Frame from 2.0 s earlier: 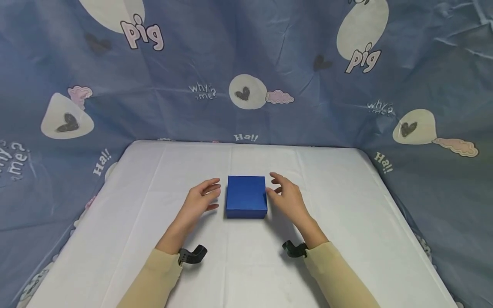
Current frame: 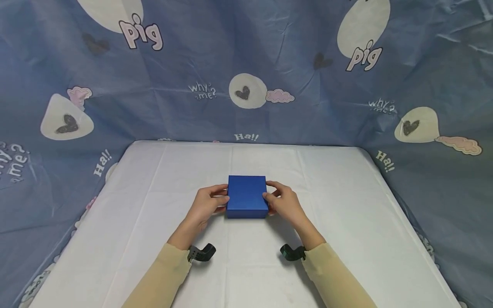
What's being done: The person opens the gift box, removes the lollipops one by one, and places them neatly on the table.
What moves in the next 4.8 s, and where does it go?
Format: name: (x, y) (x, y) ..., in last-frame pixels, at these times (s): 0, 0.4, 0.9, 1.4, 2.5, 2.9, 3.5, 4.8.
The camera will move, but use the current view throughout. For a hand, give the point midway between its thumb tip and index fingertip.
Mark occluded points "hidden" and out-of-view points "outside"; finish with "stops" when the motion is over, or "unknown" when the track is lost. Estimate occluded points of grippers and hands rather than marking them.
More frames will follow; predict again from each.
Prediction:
blue gift box lid: (247, 194) (247, 193) (247, 191) (247, 188) (234, 184) (228, 182) (222, 178) (194, 184)
left hand: (224, 192) (224, 191) (224, 190) (221, 183) (208, 179) (202, 177) (193, 176) (164, 183)
right hand: (259, 188) (259, 188) (260, 185) (260, 182) (249, 178) (244, 176) (238, 174) (214, 180)

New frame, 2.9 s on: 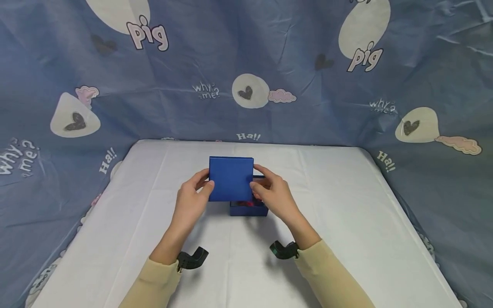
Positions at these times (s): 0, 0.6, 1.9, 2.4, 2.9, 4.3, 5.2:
blue gift box lid: (231, 180) (225, 176) (198, 181) (190, 185) (179, 193) (172, 203) (173, 202)
left hand: (206, 175) (197, 173) (168, 180) (160, 187) (148, 197) (145, 200) (148, 191)
right hand: (246, 174) (241, 172) (217, 177) (207, 185) (194, 198) (185, 207) (187, 201)

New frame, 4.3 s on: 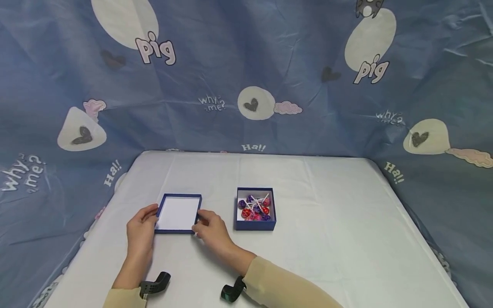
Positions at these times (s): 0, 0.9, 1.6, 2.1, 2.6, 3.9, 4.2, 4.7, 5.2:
left hand: (150, 211) (154, 203) (188, 199) (219, 204) (226, 206) (232, 211) stops
right hand: (190, 219) (193, 213) (218, 198) (240, 194) (251, 195) (251, 201) (250, 202) (255, 200) (261, 206)

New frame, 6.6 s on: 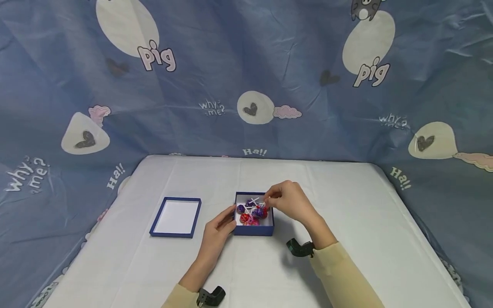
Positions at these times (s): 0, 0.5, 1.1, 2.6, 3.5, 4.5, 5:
purple lollipop: (260, 212) (259, 209) (267, 202) (280, 204) stops
right hand: (260, 201) (261, 196) (272, 191) (286, 195) (287, 205) stops

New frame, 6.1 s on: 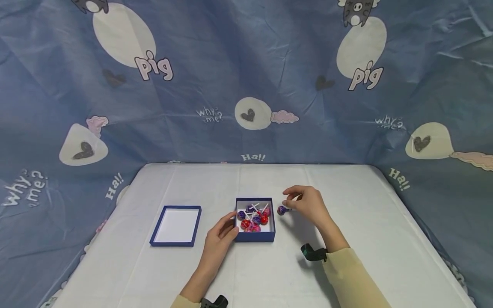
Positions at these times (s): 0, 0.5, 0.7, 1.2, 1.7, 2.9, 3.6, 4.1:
right hand: (278, 199) (268, 202) (264, 203) (255, 204) (248, 205) (252, 208) (256, 211) (259, 209)

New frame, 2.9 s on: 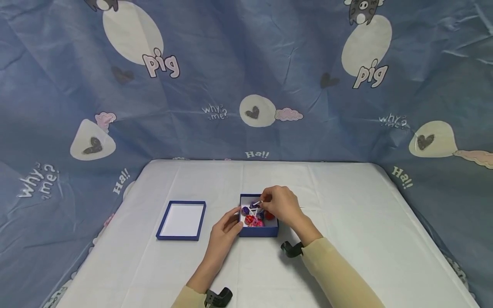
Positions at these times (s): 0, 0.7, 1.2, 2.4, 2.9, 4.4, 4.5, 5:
red lollipop: (270, 216) (271, 217) (268, 214) (269, 205) (274, 204) (285, 215) stops
right hand: (256, 204) (260, 207) (263, 205) (273, 197) (279, 197) (291, 208) (291, 209) (294, 212)

